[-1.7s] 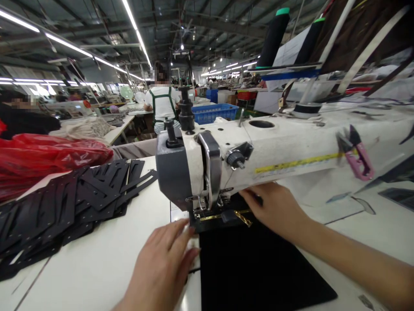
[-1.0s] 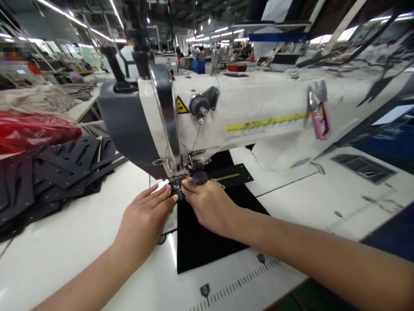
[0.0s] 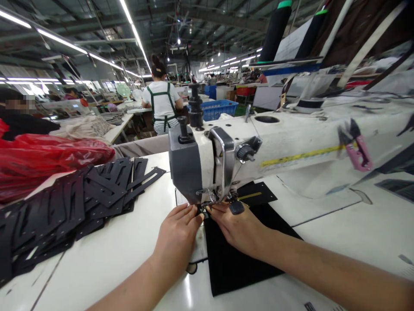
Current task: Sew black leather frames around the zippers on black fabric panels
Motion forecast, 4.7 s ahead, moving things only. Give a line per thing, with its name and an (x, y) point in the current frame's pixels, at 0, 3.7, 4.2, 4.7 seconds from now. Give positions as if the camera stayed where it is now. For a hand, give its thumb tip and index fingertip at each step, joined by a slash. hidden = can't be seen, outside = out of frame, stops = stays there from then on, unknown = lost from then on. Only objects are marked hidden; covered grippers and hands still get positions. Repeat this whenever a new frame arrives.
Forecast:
right hand: (217, 216)/(207, 218) outside unknown

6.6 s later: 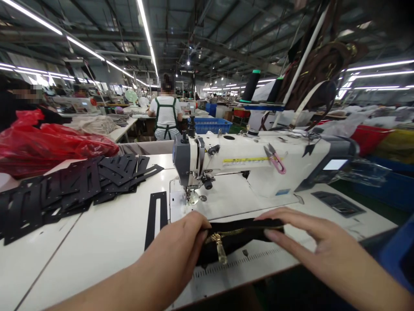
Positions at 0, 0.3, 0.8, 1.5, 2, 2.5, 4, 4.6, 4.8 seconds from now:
black fabric panel with gold zipper: (236, 239) (230, 258) (228, 251) (231, 246) (228, 238) (223, 229) (225, 224) (222, 226) (222, 221)
black slotted leather frame: (157, 220) (157, 220) (157, 220) (157, 220) (157, 220) (158, 235) (169, 236) (198, 232) (197, 226)
left hand: (206, 231)/(209, 237) (196, 268)/(203, 241) (208, 281)/(205, 223) (212, 275)/(201, 210) (204, 270)/(202, 226) (160, 290)/(166, 234) (154, 250)/(167, 234) (187, 220)/(195, 214) (186, 221)/(192, 215)
right hand: (264, 231)/(259, 222) (210, 202)/(204, 202) (235, 214)/(240, 215) (227, 196)/(229, 191) (209, 245)/(201, 219) (204, 237)/(191, 217) (206, 227)/(195, 208) (206, 231)/(192, 210) (200, 228)/(191, 207)

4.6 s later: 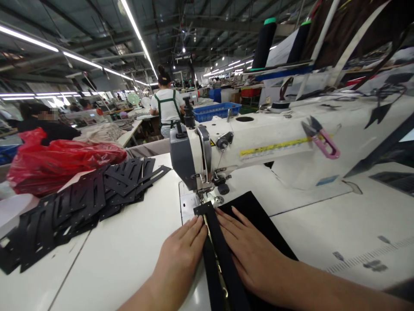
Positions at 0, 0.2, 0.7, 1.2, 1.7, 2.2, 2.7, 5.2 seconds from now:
black fabric panel with gold zipper: (249, 242) (247, 236) (247, 230) (250, 236) (246, 235) (241, 217) (238, 212) (250, 227)
black slotted leather frame: (217, 257) (213, 254) (206, 244) (211, 250) (212, 248) (215, 233) (214, 230) (217, 238)
left hand: (200, 238)/(211, 226) (200, 238)/(207, 227) (199, 240)/(207, 222) (198, 238)/(207, 224) (197, 239)/(207, 225) (198, 222)/(209, 210) (203, 220)/(210, 207) (205, 231)/(213, 225)
right hand: (228, 249)/(206, 222) (220, 245)/(204, 218) (216, 243)/(202, 215) (222, 243)/(210, 215) (227, 249)/(203, 224) (226, 229)/(204, 208) (229, 228)/(204, 205) unknown

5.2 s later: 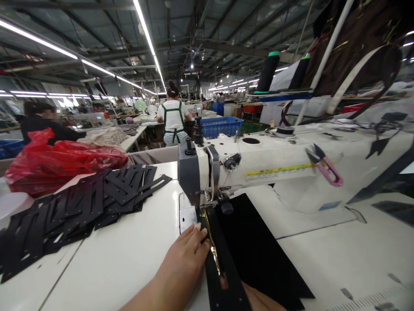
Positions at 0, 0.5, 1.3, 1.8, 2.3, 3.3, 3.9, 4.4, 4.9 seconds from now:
black fabric panel with gold zipper: (254, 251) (249, 232) (241, 223) (239, 228) (239, 224) (241, 220) (240, 209) (240, 207) (238, 203)
black slotted leather frame: (217, 259) (214, 237) (209, 228) (210, 234) (212, 232) (209, 222) (207, 214) stops
left hand: (205, 250)/(214, 244) (203, 228)/(211, 226) (199, 236)/(209, 231) (202, 245)/(214, 235) (203, 242)/(216, 236) (205, 240)/(214, 238) (200, 225)/(208, 225) (202, 229)/(208, 230) (202, 221)/(203, 223)

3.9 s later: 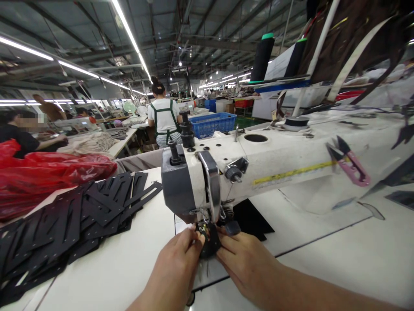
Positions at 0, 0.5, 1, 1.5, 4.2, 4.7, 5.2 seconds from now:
black fabric panel with gold zipper: (246, 221) (246, 220) (244, 216) (245, 215) (255, 265) (267, 280) (263, 279)
black slotted leather frame: (207, 232) (207, 232) (206, 231) (203, 230) (250, 240) (241, 231) (241, 230)
left hand: (200, 248)/(209, 246) (202, 253)/(210, 251) (201, 243)/(203, 243) (202, 246)/(207, 243) (273, 308)/(282, 297) outside/(310, 307) (212, 264)/(213, 254)
right hand: (221, 256)/(210, 258) (222, 260)/(208, 262) (219, 247)/(201, 245) (217, 237)/(206, 235) unknown

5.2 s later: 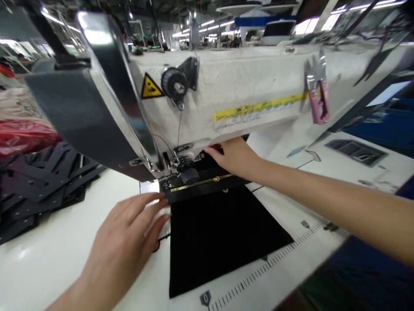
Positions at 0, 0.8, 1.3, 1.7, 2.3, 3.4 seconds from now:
black fabric panel with gold zipper: (220, 220) (217, 226) (216, 224) (215, 222) (216, 222) (212, 218)
black slotted leather frame: (204, 183) (208, 179) (207, 178) (206, 179) (205, 177) (204, 173)
left hand: (171, 219)/(174, 209) (166, 207)/(170, 206) (165, 205)/(171, 202) (164, 204)/(170, 201) (163, 206)/(171, 203) (164, 198)/(167, 201)

